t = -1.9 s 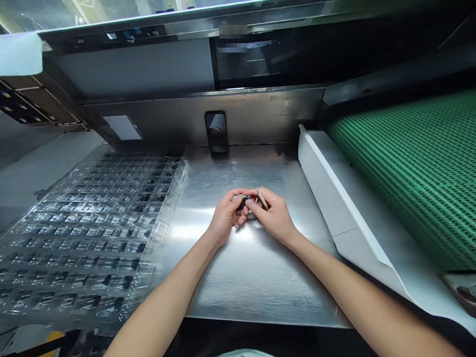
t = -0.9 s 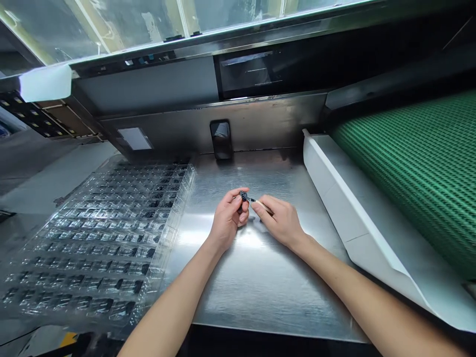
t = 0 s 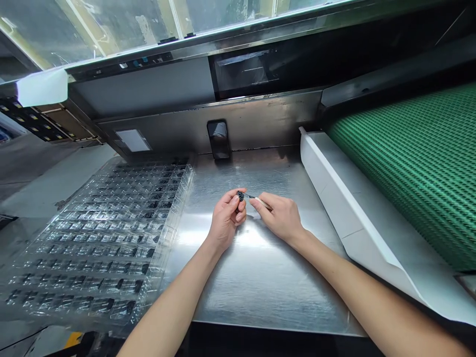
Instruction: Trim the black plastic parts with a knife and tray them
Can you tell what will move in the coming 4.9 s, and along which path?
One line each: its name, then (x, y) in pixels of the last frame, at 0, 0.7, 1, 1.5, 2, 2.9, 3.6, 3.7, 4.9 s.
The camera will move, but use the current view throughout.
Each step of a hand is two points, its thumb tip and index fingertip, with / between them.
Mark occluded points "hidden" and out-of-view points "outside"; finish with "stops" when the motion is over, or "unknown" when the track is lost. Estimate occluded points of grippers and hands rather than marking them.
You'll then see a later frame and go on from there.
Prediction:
small craft knife with a cream handle: (257, 199) (256, 202) (260, 198) (274, 192) (253, 206) (258, 205) (261, 199) (262, 198) (254, 202)
small black plastic part: (241, 196) (241, 197) (245, 199) (246, 202) (240, 205) (246, 206) (247, 204) (248, 204) (241, 196)
left hand: (243, 196)/(244, 191) (243, 197)/(245, 191) (247, 200)/(251, 195) (250, 200)/(251, 200) (240, 197)/(240, 197) (249, 199)/(246, 204) (250, 199)/(253, 201) (250, 199)/(255, 201) (241, 195)/(242, 192)
right hand: (250, 202)/(266, 215) (250, 201)/(266, 214) (251, 200)/(257, 210) (263, 191)/(271, 206) (249, 207)/(245, 205) (250, 205)/(248, 206) (250, 203)/(250, 199) (250, 203)/(250, 199) (250, 203)/(256, 214)

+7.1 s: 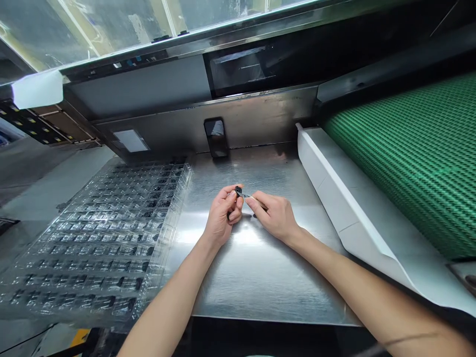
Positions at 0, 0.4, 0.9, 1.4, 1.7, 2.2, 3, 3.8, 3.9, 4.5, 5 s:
small craft knife with a cream handle: (252, 199) (252, 200) (254, 196) (258, 201) (263, 201) (265, 197) (259, 202) (254, 205) (254, 205) (250, 207) (270, 193)
left hand: (239, 191)/(241, 187) (240, 192)/(241, 188) (237, 191)/(238, 187) (247, 198)/(249, 201) (236, 190)/(236, 208) (231, 193)/(235, 209) (45, 295)/(80, 314) (145, 187)/(153, 205) (145, 187)/(154, 203) (146, 207)/(156, 210) (254, 207)/(252, 210)
right hand: (248, 200)/(259, 212) (248, 199)/(259, 211) (250, 196)/(258, 208) (246, 201)/(256, 211) (252, 201)/(257, 203) (250, 198)/(256, 199) (246, 204)/(252, 205) (243, 207)/(254, 214) (244, 206)/(255, 215) (241, 209)/(251, 215) (259, 194)/(254, 199)

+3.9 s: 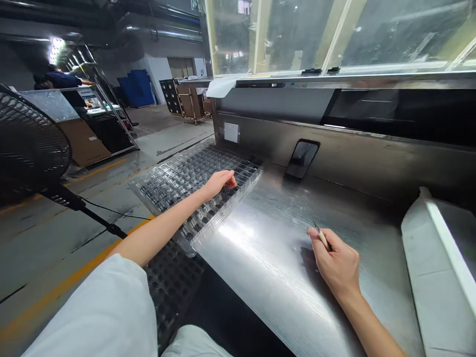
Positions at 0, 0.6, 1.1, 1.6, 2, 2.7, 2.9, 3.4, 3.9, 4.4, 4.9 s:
small craft knife with a cream handle: (322, 237) (316, 236) (350, 238) (353, 238) (353, 234) (349, 222) stops
left hand: (238, 169)/(235, 183) (244, 183)/(245, 189) (327, 238)/(321, 240) (331, 228)/(332, 227) (347, 231)/(338, 235) (357, 236)/(348, 234) (356, 236)/(347, 234) (355, 233)/(347, 236) (354, 244)/(337, 230) (359, 256)/(348, 237) (363, 256)/(344, 236)
right hand: (312, 231)/(316, 247) (308, 231)/(310, 244) (338, 231)/(322, 232) (338, 226)/(327, 224) (340, 228)/(336, 220) (354, 226)/(334, 222) (353, 226)/(334, 222) (347, 226)/(334, 220) (347, 226)/(333, 223) (342, 223)/(336, 232) (342, 225)/(334, 232)

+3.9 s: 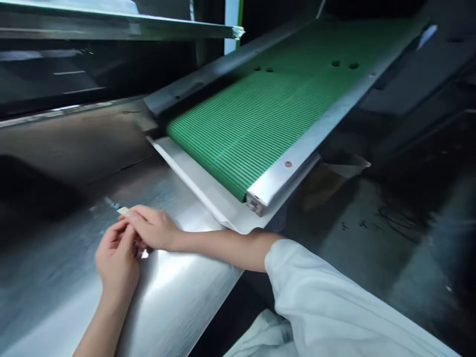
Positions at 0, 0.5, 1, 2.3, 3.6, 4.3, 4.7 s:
left hand: (141, 223)/(133, 220) (149, 227)/(137, 221) (151, 223)/(136, 222) (144, 222)/(133, 221) stops
right hand: (127, 214)/(122, 221) (121, 218)/(130, 225) (123, 218)/(129, 227) (126, 218)/(132, 228) (125, 218)/(129, 228) (125, 219)/(131, 229) (124, 218)/(126, 228)

